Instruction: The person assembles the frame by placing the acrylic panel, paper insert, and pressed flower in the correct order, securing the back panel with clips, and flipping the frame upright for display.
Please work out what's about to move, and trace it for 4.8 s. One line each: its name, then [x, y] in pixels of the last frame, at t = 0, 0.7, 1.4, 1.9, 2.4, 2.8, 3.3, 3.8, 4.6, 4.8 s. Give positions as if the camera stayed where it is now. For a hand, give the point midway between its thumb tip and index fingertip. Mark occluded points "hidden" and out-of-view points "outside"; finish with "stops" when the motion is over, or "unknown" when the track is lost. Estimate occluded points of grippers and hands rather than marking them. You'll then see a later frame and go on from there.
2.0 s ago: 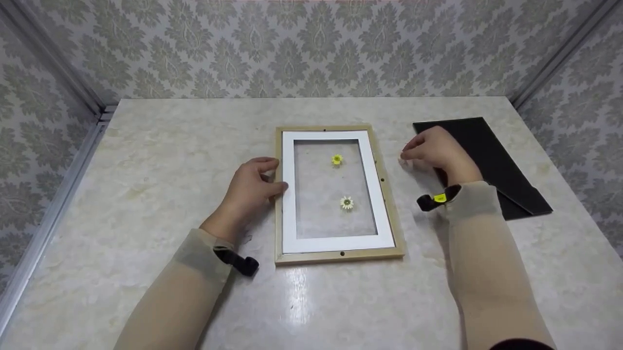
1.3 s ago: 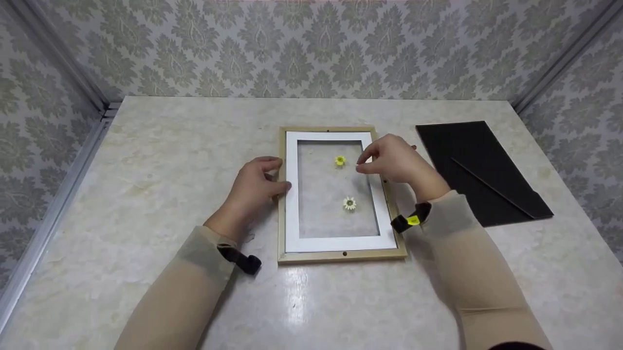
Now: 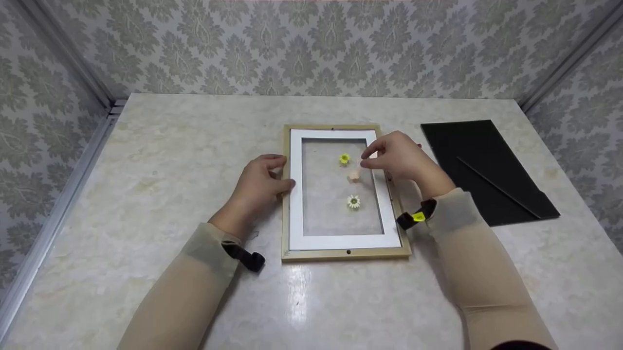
small red dried flower: [420, 146] [420, 146] [420, 146] [420, 146] [417, 144] [416, 144] [415, 143] [415, 143] [370, 130] [344, 139]
right hand: [356, 161] [400, 134] [410, 147] [414, 147] [411, 147] [410, 146] [415, 145] [415, 146] [364, 133] [338, 142]

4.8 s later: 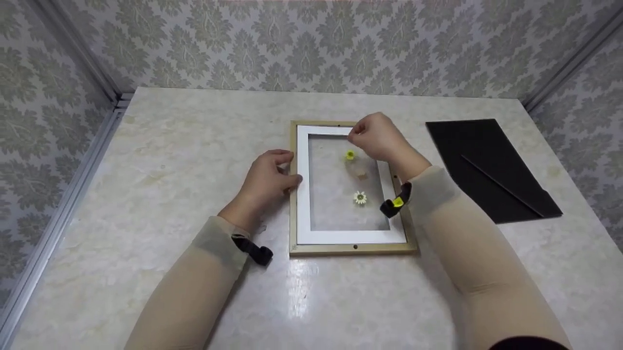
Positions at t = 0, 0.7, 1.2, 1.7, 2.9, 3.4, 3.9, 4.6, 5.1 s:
small red dried flower: [350, 135] [323, 157] stops
black back panel with stand: [493, 168] [493, 168] [493, 168] [493, 168] [485, 170] [476, 170] [466, 167] [463, 161] [468, 155]
right hand: [344, 138] [324, 159] [378, 152] [468, 146] [512, 172] [506, 171] [498, 165] [505, 158] [510, 155]

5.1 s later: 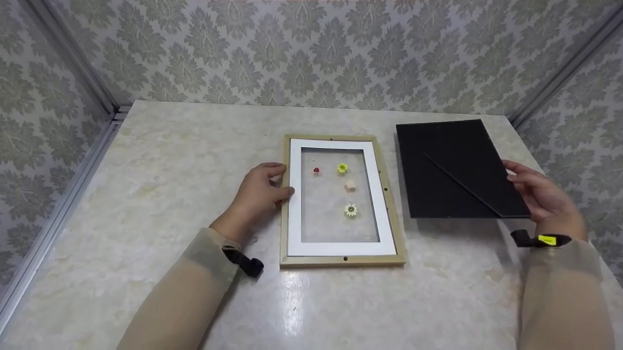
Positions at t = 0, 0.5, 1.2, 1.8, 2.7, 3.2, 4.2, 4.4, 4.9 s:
black back panel with stand: [456, 169] [423, 153] [362, 179] [340, 192] stops
right hand: [496, 169] [464, 158] [404, 174] [380, 188] [373, 199] [371, 199] [371, 182] stops

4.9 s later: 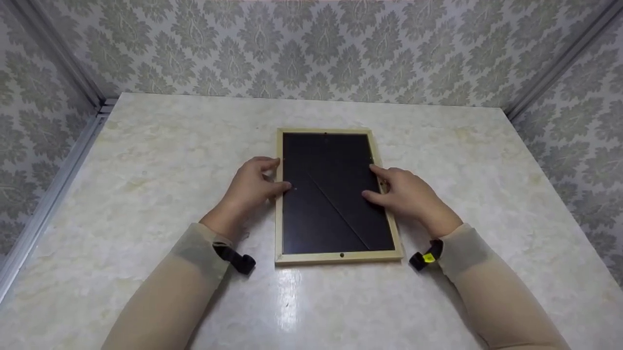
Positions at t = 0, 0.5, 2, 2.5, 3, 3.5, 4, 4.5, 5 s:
right hand: [360, 177] [369, 174] [380, 198] [380, 197] [381, 197] [381, 206] [380, 197] stops

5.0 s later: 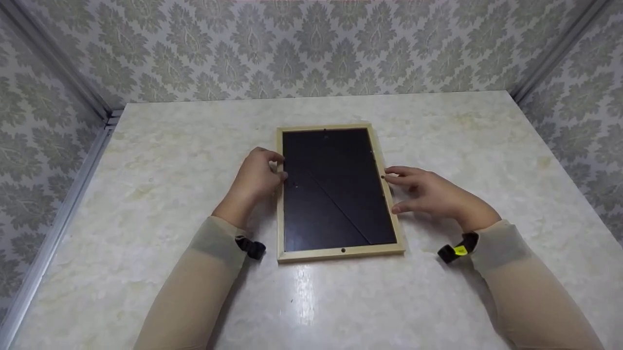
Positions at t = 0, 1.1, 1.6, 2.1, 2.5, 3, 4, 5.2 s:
left hand: [280, 165] [274, 147] [279, 151] [279, 152] [280, 151] [274, 160] [277, 189] [278, 199]

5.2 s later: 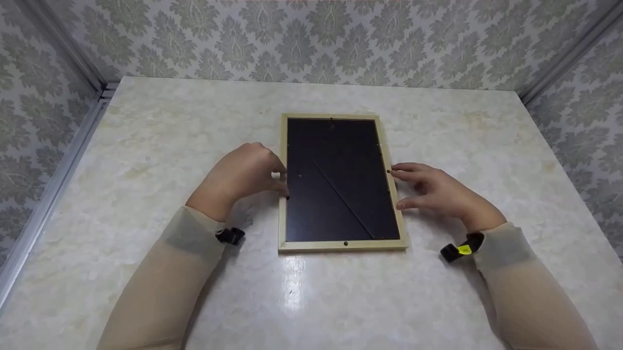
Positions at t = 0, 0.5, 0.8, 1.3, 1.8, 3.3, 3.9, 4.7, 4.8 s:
left hand: [281, 187] [281, 188] [281, 190] [279, 190] [284, 183] [282, 176] [280, 161] stops
right hand: [387, 187] [388, 187] [388, 187] [388, 187] [387, 187] [350, 196] [338, 120] [328, 117] [328, 118]

